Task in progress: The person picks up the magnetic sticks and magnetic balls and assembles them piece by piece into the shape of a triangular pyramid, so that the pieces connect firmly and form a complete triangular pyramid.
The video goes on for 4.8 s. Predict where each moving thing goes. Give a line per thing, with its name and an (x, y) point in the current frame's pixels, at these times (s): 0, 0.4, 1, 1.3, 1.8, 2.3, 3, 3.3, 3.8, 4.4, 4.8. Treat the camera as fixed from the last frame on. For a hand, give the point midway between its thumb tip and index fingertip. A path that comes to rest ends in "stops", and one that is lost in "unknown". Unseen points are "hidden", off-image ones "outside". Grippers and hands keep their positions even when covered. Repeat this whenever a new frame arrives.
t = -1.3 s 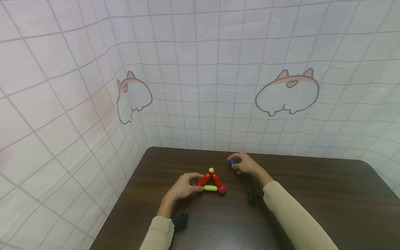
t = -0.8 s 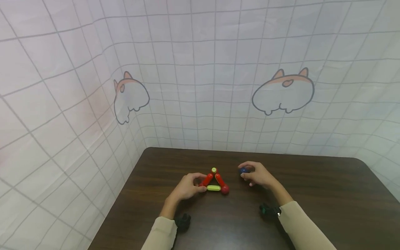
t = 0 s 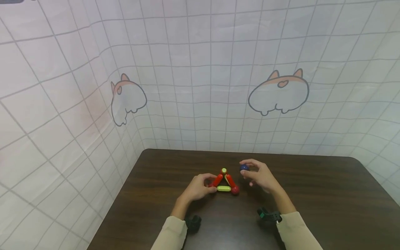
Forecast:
blue magnetic ball: (244, 168) (240, 168) (231, 170) (229, 172) (227, 172) (226, 172) (227, 173) (226, 173) (226, 170) (226, 167) (226, 166)
right hand: (239, 166) (235, 166) (226, 169) (225, 170) (224, 170) (224, 170) (224, 171) (227, 172) (233, 180) stops

